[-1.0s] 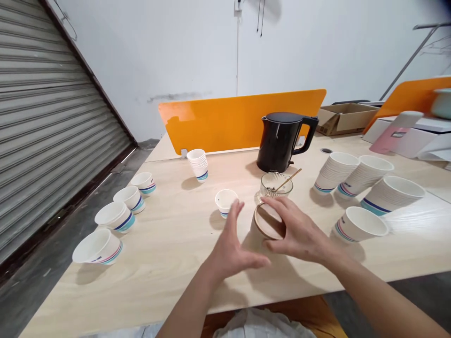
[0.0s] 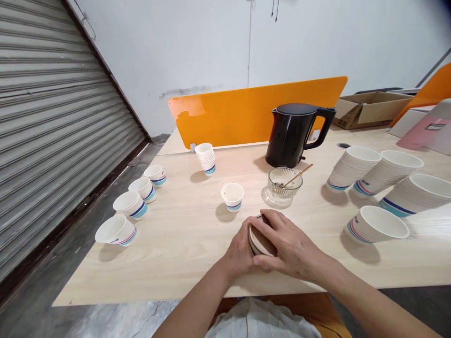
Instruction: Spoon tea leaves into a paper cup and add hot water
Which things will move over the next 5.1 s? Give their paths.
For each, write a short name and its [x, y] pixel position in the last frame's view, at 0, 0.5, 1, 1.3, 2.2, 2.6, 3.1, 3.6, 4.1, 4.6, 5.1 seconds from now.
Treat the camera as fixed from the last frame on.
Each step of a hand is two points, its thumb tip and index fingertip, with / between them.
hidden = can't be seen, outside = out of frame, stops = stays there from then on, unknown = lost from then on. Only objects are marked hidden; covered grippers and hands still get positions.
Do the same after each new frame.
beige ceramic tea jar: [259, 244] [266, 239] [266, 236] [265, 233] [259, 230] [258, 229] [259, 229] [256, 227] stops
round wooden lid: [263, 238] [303, 211] [294, 229] stops
gold spoon: [296, 176] [296, 176] [296, 176] [296, 176] [296, 218] [280, 218] [279, 217] [285, 215] [291, 213] [279, 220] [287, 199]
left hand: [277, 269]/[263, 220] [272, 262]/[260, 218] [272, 259]/[259, 217] [272, 256]/[255, 214] [267, 248]/[247, 211] [265, 249]/[245, 211] [265, 246]/[249, 212] [264, 246]/[246, 212] [264, 246]/[242, 209] stops
right hand: [255, 260]/[250, 224] [316, 194]/[288, 197] [293, 219]/[292, 214] [306, 183]/[311, 179] [313, 218]/[317, 211] [290, 218]/[292, 213] [288, 210]/[290, 210] [297, 211]/[298, 208] [303, 215]/[305, 209] [292, 224]/[286, 228] [305, 192]/[306, 191]

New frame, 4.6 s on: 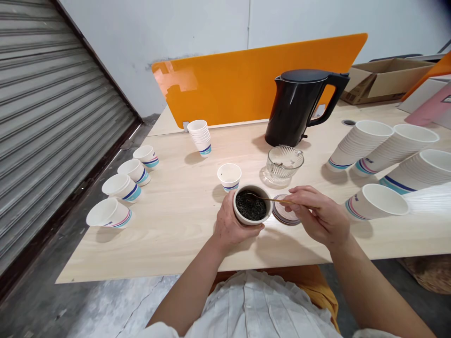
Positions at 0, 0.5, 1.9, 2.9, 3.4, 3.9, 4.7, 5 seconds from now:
round wooden lid: [286, 210] [286, 210] [286, 210] [286, 210] [292, 199] [281, 196] [248, 202] [246, 206]
gold spoon: [277, 200] [286, 178] [267, 160] [295, 164] stops
left hand: [259, 225]/[238, 190] [260, 226]/[237, 189] [258, 224]/[241, 190] [259, 218]/[238, 185] [259, 223]/[236, 188] [263, 225]/[243, 189] [261, 222]/[250, 190] [263, 222]/[249, 190]
right hand: [290, 204]/[284, 207] [308, 170]/[309, 169] [286, 159]/[282, 160] [299, 189]/[310, 174] [289, 208]/[292, 186] [285, 180]/[282, 181] [242, 211]/[236, 192] [241, 215]/[237, 193]

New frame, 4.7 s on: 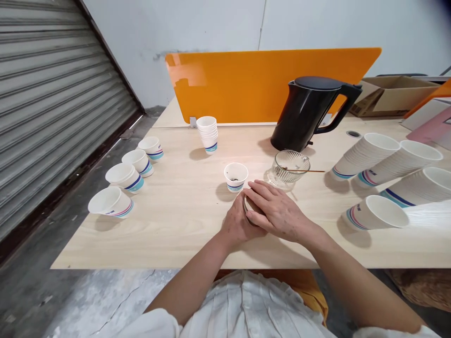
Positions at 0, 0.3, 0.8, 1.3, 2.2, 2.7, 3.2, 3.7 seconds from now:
beige ceramic tea jar: [250, 210] [249, 211] [255, 224] [263, 209] [242, 138] stops
round wooden lid: [254, 203] [252, 206] [260, 216] [274, 202] [243, 126] stops
left hand: [264, 224]/[255, 191] [266, 224]/[255, 191] [246, 229]/[245, 197] [211, 168]/[205, 162] [215, 166]/[211, 161] stops
right hand: [248, 211]/[243, 192] [247, 215]/[243, 193] [262, 231]/[246, 201] [272, 219]/[260, 180] [236, 136]/[242, 118] [320, 83]/[348, 44] [332, 112]/[348, 98] [326, 113]/[329, 114]

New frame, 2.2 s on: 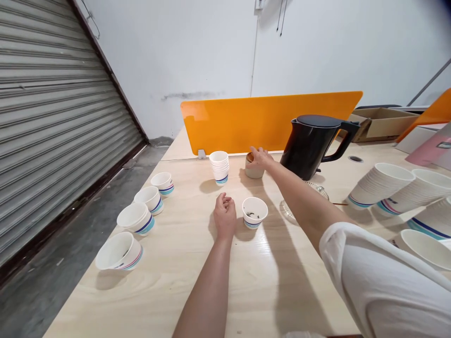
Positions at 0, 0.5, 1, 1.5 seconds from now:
right hand: [247, 167]/[251, 149] [327, 121]/[346, 92] [337, 142]/[350, 130] [334, 144]/[337, 145]

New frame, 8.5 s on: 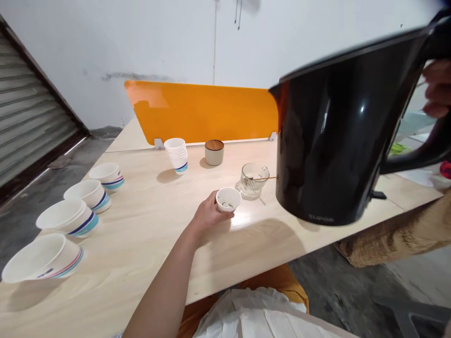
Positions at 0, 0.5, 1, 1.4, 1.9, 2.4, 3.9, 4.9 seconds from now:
black electric kettle: hidden [329, 85] [280, 126] [278, 137] [276, 140] stops
left hand: [231, 214]/[225, 195] [229, 214]/[224, 196] [228, 216]/[225, 197] [228, 215]/[224, 198] [229, 215]/[225, 198] [228, 216]/[226, 198] [228, 218]/[226, 199] [208, 207]/[209, 205]

